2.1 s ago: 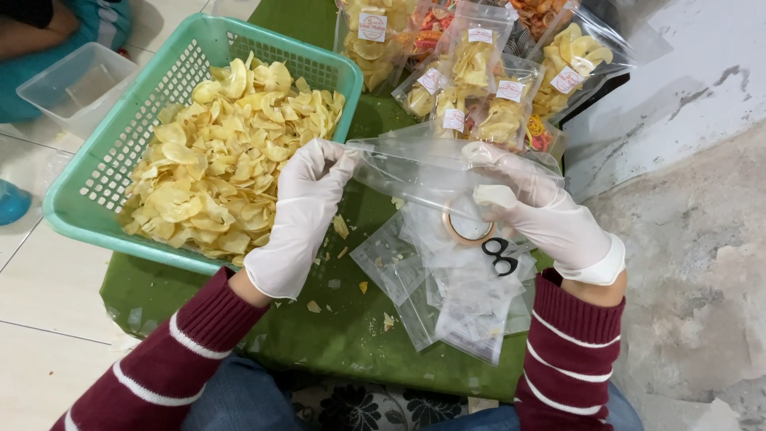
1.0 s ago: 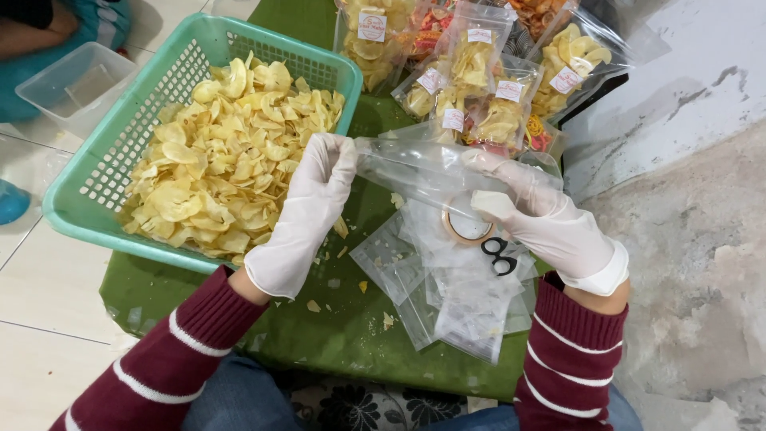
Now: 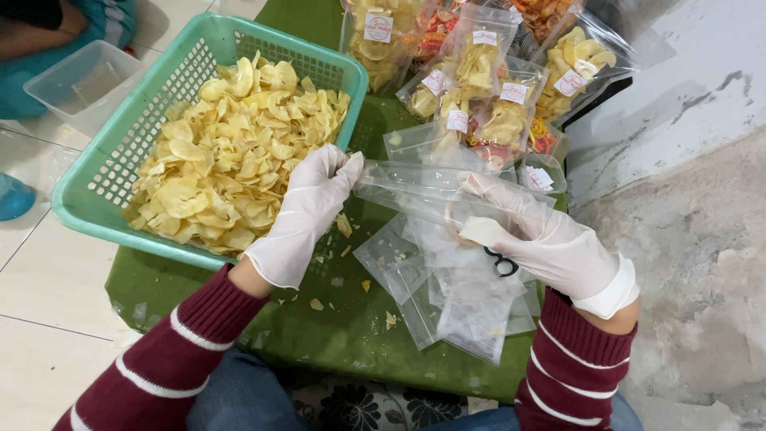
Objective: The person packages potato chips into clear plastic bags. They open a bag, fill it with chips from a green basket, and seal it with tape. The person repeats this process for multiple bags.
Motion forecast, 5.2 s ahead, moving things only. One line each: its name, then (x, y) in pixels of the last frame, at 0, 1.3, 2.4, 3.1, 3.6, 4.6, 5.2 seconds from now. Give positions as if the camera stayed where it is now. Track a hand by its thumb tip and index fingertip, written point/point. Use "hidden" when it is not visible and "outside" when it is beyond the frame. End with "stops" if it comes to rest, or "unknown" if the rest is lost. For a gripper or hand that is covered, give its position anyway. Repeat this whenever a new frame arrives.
clear plastic zip bag: (437, 194) (445, 189) (448, 189) (449, 189) (423, 248) (422, 204) (406, 197)
left hand: (359, 157)/(343, 180) (349, 147)/(363, 161) (379, 162)/(390, 154) (366, 150)/(341, 107) (442, 306)/(450, 164) (447, 233)/(388, 114) (380, 114)/(408, 133)
right hand: (476, 230)/(466, 178) (485, 239)/(474, 183) (492, 241)/(488, 178) (477, 236)/(468, 178) (432, 284)/(417, 263) (445, 271)/(499, 124) (378, 246)/(413, 127)

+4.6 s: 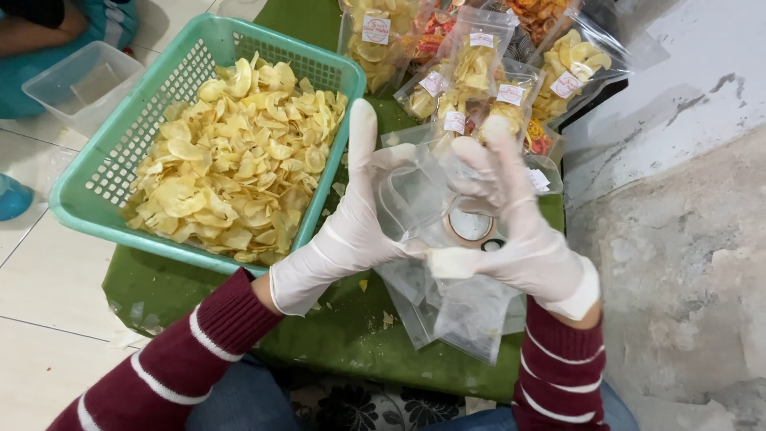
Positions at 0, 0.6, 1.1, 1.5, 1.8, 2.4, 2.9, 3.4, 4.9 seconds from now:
clear plastic zip bag: (419, 204) (404, 197) (402, 187) (406, 190) (406, 193) (402, 189) (401, 192) (392, 167) (397, 161)
left hand: (444, 233)/(385, 115) (377, 114)/(406, 134) (421, 229)/(370, 103) (420, 183)/(401, 109) (424, 144)/(412, 120) (391, 235)/(383, 108) (256, 183)/(268, 88) (265, 191)/(274, 110) (381, 59)/(370, 39)
right hand: (441, 271)/(495, 125) (375, 246)/(411, 128) (386, 239)/(426, 120) (382, 245)/(411, 130) (374, 253)/(403, 136) (368, 229)/(403, 131) (367, 229)/(410, 132) (374, 189)/(409, 96) (373, 171)/(409, 93)

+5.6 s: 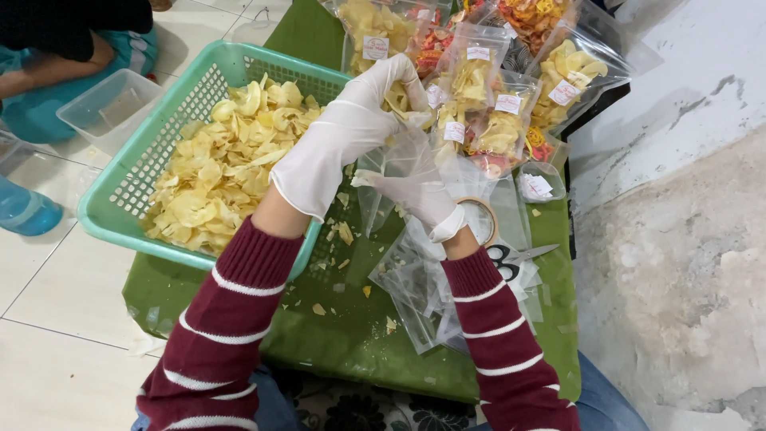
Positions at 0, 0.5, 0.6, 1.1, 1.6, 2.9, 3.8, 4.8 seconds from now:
handful of potato chips: (402, 103) (406, 109) (405, 111) (402, 118) (406, 119) (402, 133) (378, 210) (375, 214)
left hand: (404, 123)/(414, 104) (414, 111)/(421, 105) (415, 111)/(419, 102) (417, 139)/(413, 123) (411, 134)/(417, 119) (405, 148)/(400, 121) (410, 123)/(409, 113) (416, 67)/(386, 104)
right hand: (360, 172)/(391, 116) (358, 169)/(376, 122) (357, 167)/(376, 125) (357, 172)/(374, 122) (359, 173)/(381, 124) (361, 177)/(367, 155) (358, 173)/(379, 128) (366, 174)/(388, 114)

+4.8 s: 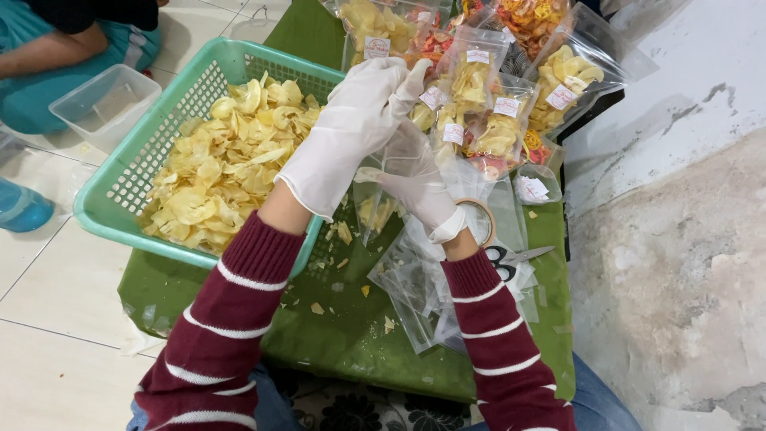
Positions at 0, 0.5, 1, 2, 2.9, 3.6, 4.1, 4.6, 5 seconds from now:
left hand: (422, 67)/(389, 103) (435, 80)/(418, 68) (290, 178)/(279, 130) (289, 185)/(276, 142) (280, 136)/(284, 130) (392, 121)/(420, 102) (320, 163)/(318, 118) (319, 168)/(322, 131) (319, 190)/(331, 142)
right hand: (368, 173)/(390, 114) (377, 150)/(377, 131) (369, 177)/(400, 107) (368, 176)/(400, 105) (373, 177)/(400, 106) (362, 176)/(374, 145) (365, 178)/(397, 104) (367, 180)/(393, 106) (370, 182)/(396, 107)

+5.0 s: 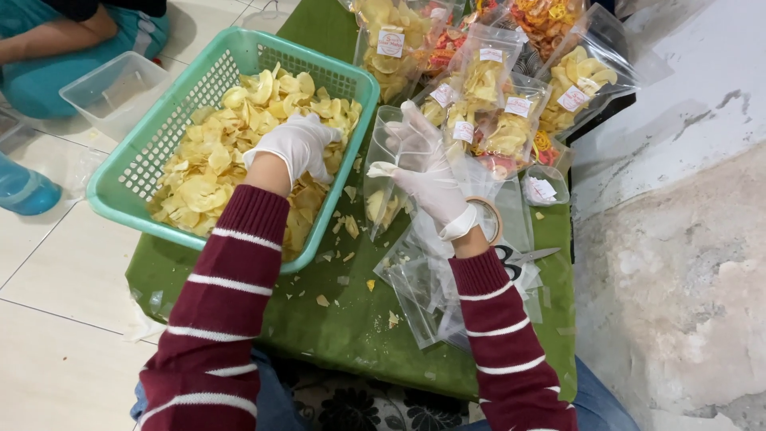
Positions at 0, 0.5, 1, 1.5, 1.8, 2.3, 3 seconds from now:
handful of potato chips: hidden hidden (311, 99) (404, 64) (409, 83) (410, 95) (420, 105)
left hand: (328, 185)/(341, 138) (328, 164)/(331, 131) (316, 113)/(309, 107) (425, 53)/(413, 56) (422, 87)/(423, 79) (388, 102)/(426, 97) (392, 109)/(437, 104)
right hand: (381, 180)/(410, 105) (379, 178)/(410, 105) (380, 172)/(407, 108) (375, 172)/(405, 109) (377, 170)/(409, 113) (379, 173)/(410, 114) (367, 167)/(385, 122)

